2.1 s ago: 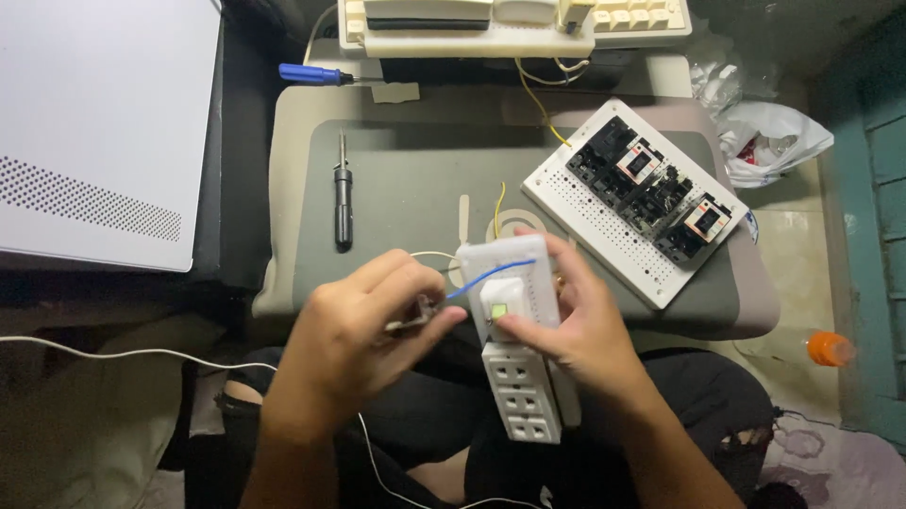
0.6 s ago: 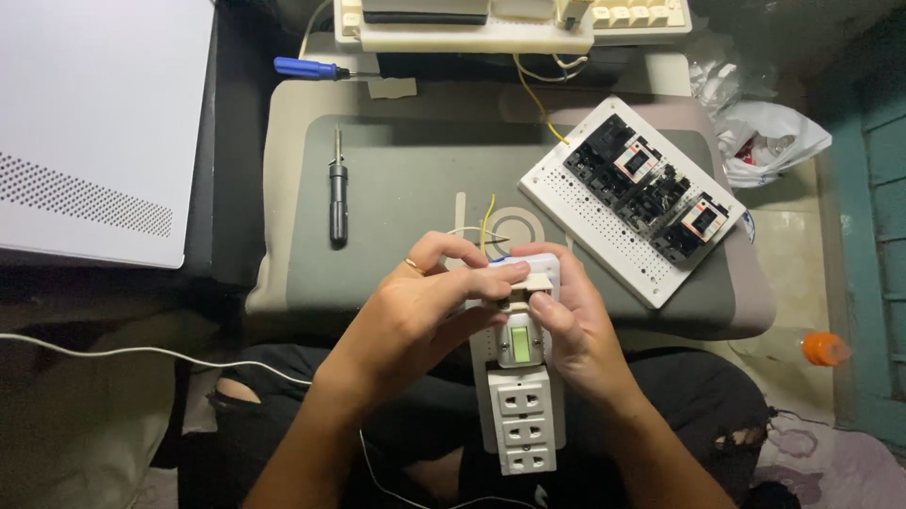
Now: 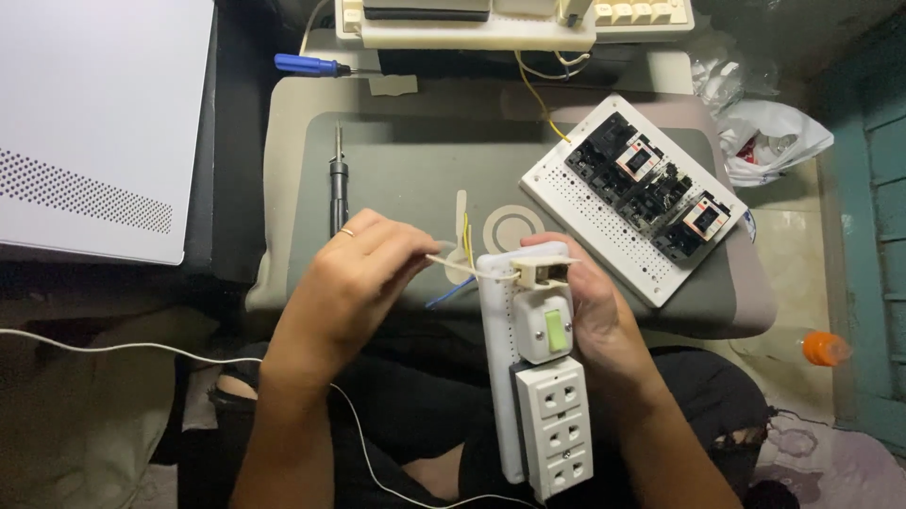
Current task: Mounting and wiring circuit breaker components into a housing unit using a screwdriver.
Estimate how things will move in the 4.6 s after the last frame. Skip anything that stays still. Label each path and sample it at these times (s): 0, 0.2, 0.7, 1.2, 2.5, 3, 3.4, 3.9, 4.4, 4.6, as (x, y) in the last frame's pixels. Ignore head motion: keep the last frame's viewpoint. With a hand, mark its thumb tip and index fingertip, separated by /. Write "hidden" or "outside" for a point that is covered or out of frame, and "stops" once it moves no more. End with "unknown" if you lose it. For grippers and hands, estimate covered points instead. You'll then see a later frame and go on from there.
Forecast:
white socket board with green switch: (538, 368) (527, 370) (515, 375) (513, 375) (526, 357) (528, 368) (529, 372) (535, 365) (540, 383) (537, 381)
cream fuse holder with wires: (541, 271) (529, 277) (508, 280) (504, 282) (528, 295) (522, 301) (520, 299) (540, 287) (530, 299) (535, 295)
left hand: (435, 260)/(431, 258) (434, 256)/(438, 246) (456, 289)/(453, 281) (462, 297)/(459, 289) (466, 308)/(472, 301) (469, 288)/(471, 300) (463, 288)/(468, 301) (490, 306)/(477, 309) (486, 307)/(481, 299) (483, 315)/(489, 270)
right hand: (571, 260)/(523, 254) (559, 263)/(511, 256) (531, 266)/(490, 263) (530, 271)/(492, 265) (553, 285)/(531, 254) (544, 294)/(516, 262) (545, 288)/(516, 263) (563, 280)/(533, 255) (560, 281)/(516, 267) (559, 285)/(521, 263)

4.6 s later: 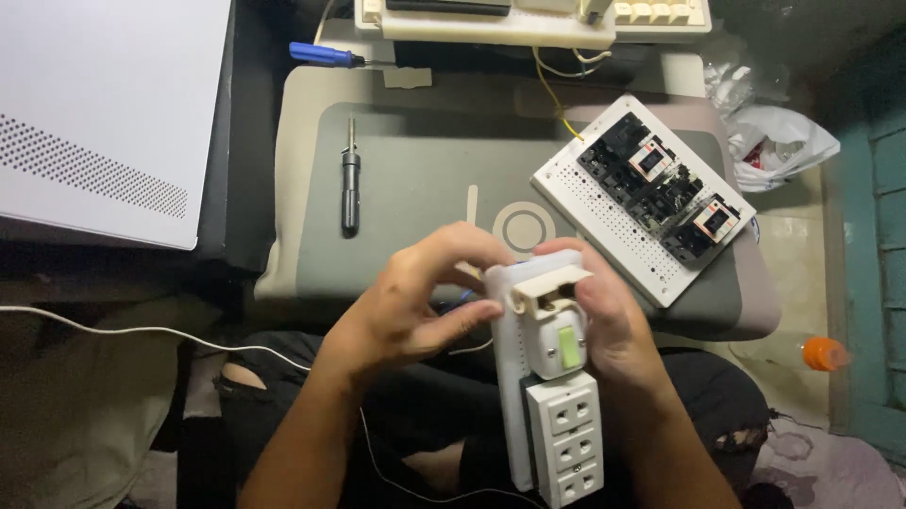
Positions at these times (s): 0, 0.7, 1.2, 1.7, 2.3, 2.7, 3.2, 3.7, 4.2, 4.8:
white socket board with green switch: (549, 375) (577, 373) (536, 345) (528, 337) (530, 338) (529, 335) (519, 335) (520, 338) (521, 342) (521, 348)
black-handled screwdriver: (350, 177) (350, 177) (350, 177) (351, 174) (400, 186) (400, 195) stops
cream fuse holder with wires: (549, 290) (578, 280) (543, 283) (523, 266) (525, 262) (528, 259) (513, 272) (512, 274) (513, 272) (510, 280)
left hand: (499, 307)/(507, 263) (489, 288)/(484, 289) (522, 306)/(514, 283) (375, 191)/(342, 157) (404, 191)/(380, 177) (352, 153)/(362, 148) (348, 178)/(362, 154) (379, 177)/(381, 138) (507, 283)/(517, 253) (514, 281)/(533, 269)
right hand: (575, 280)/(535, 258) (619, 280)/(572, 244) (566, 296)/(541, 247) (551, 263)/(537, 228) (547, 260)/(530, 233) (553, 256)/(533, 229) (532, 271)/(520, 232) (530, 272)/(520, 234) (527, 272)/(515, 237) (519, 277)/(507, 239)

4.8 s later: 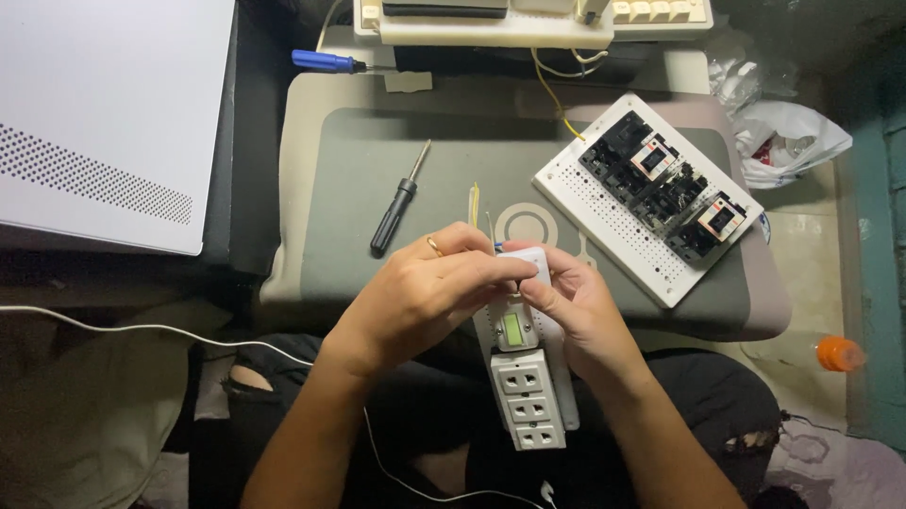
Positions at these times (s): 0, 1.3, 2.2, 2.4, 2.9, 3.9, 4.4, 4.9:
white socket board with green switch: (522, 349) (519, 346) (539, 332) (540, 328) (538, 329) stops
black-handled screwdriver: (402, 198) (402, 198) (400, 185) (435, 222) (473, 265) (488, 282) (504, 281) (505, 282)
cream fuse holder with wires: (510, 281) (511, 279) (529, 259) (530, 257) (527, 257) (519, 262) stops
left hand: (512, 282)/(530, 270) (501, 285)/(500, 284) (395, 193)/(392, 188) (426, 225)/(436, 217) (464, 259)/(448, 268) (490, 296)/(494, 291) (509, 315)/(521, 292) (500, 309)/(519, 293)
right hand: (519, 278)/(507, 240) (510, 280)/(507, 239) (547, 256)/(537, 227) (546, 254)/(538, 227) (548, 252)/(534, 226) (537, 260)/(529, 231) stops

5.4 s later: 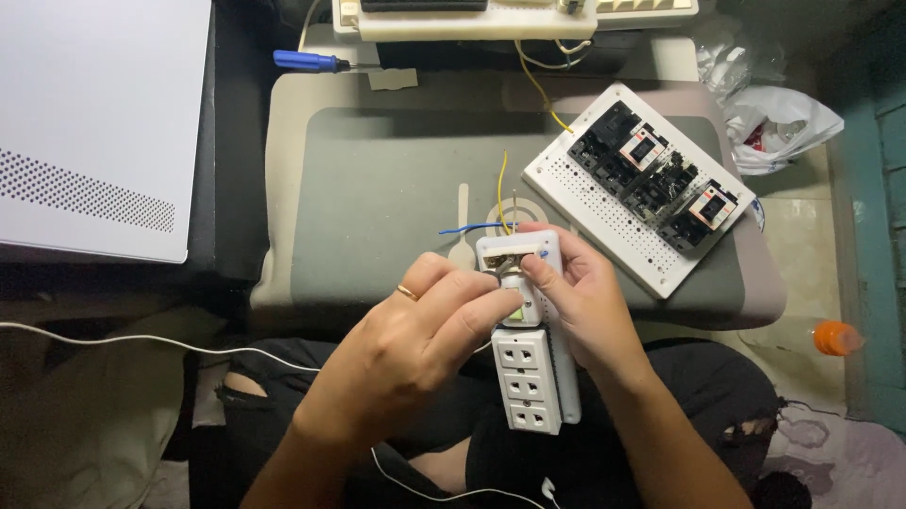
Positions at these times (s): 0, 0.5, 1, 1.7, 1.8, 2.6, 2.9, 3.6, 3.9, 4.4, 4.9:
white socket board with green switch: (527, 329) (526, 330) (528, 329) (541, 318) (554, 313) (575, 272) (549, 289) (543, 302) (541, 304) (544, 311) (545, 311)
black-handled screwdriver: (493, 279) (488, 288) (483, 290) (467, 294) (470, 312) (473, 330) (467, 343) (467, 369) (466, 370) (473, 379) (469, 377)
cream fuse holder with wires: (508, 259) (507, 259) (510, 260) (531, 252) (545, 256) (546, 272) (520, 296) (514, 310) (512, 312) (515, 320) (514, 322)
left hand: (483, 321)/(515, 292) (486, 331)/(515, 306) (470, 331)/(504, 310) (462, 322)/(466, 284) (466, 342)/(470, 303) (476, 346)/(503, 318) (466, 370)/(481, 332) (471, 388)/(476, 350) (474, 381)/(486, 356) (476, 385)/(489, 364) (480, 395)/(483, 359)
right hand: (525, 258)/(519, 230) (524, 261)/(519, 230) (526, 260)/(521, 227) (540, 265)/(547, 222) (554, 277)/(566, 220) (556, 311)/(577, 249) (531, 320)/(535, 267) (535, 328)/(533, 279) (536, 326)/(527, 281) (535, 333)/(535, 288) (523, 330)/(532, 290)

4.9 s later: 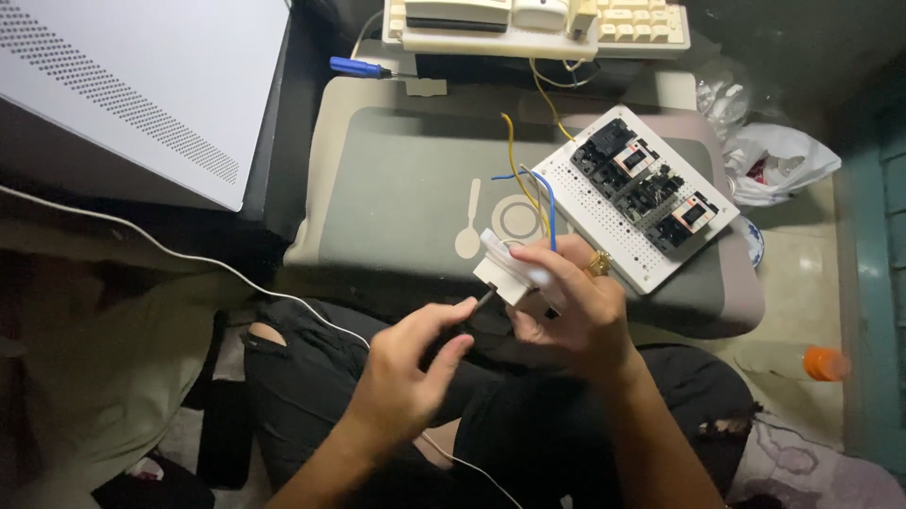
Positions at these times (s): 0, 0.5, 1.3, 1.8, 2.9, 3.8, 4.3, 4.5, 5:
white socket board with green switch: (528, 271) (531, 270) (527, 273) (535, 273) (533, 271) (533, 274) (536, 268) (540, 263) (544, 262)
left hand: (466, 340)/(473, 311) (461, 337)/(473, 312) (453, 332)/(476, 321) (452, 328)/(478, 319) (466, 339)/(480, 319) (462, 327)/(484, 320) (459, 327)/(488, 309) (471, 331)/(489, 301) (469, 329)/(488, 302)
right hand: (509, 290)/(517, 249) (517, 281)/(524, 248) (514, 285)/(519, 255) (528, 276)/(525, 252) (517, 284)/(524, 252) (527, 282)/(525, 254) (527, 278)/(527, 245) (531, 283)/(532, 242) (532, 275)/(536, 239)

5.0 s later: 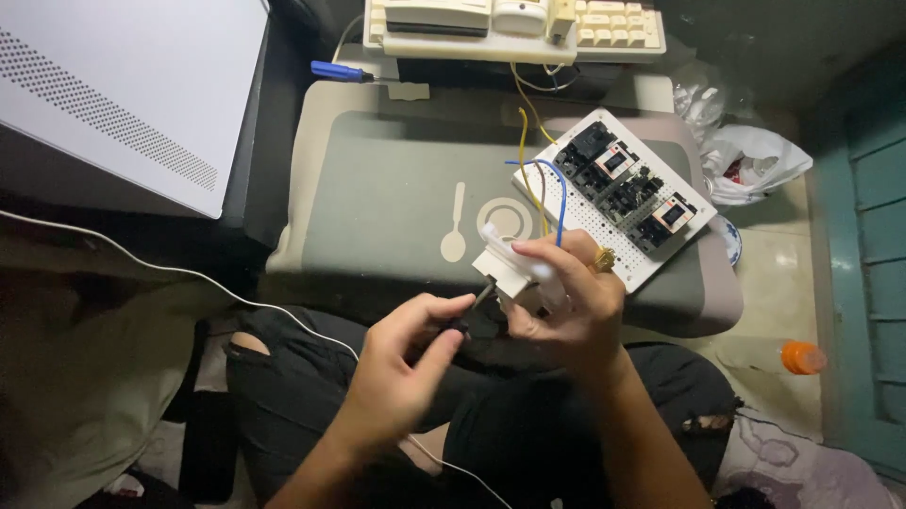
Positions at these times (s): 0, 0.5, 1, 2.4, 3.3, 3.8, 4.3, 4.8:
cream fuse holder with wires: (500, 271) (506, 269) (506, 268) (500, 271) (497, 271) (497, 269) (493, 269) (511, 256)
left hand: (458, 334)/(475, 306) (461, 327)/(469, 308) (466, 332)/(472, 311) (452, 320)/(461, 302) (454, 316)/(466, 308) (458, 320)/(460, 301) (461, 321)/(467, 302) (449, 323)/(456, 303)
right hand: (518, 279)/(521, 243) (519, 280)/(527, 244) (511, 283)/(526, 242) (510, 283)/(519, 247) (508, 281)/(517, 245) (514, 284)/(518, 242) (490, 281)/(504, 243) (510, 288)/(531, 238)

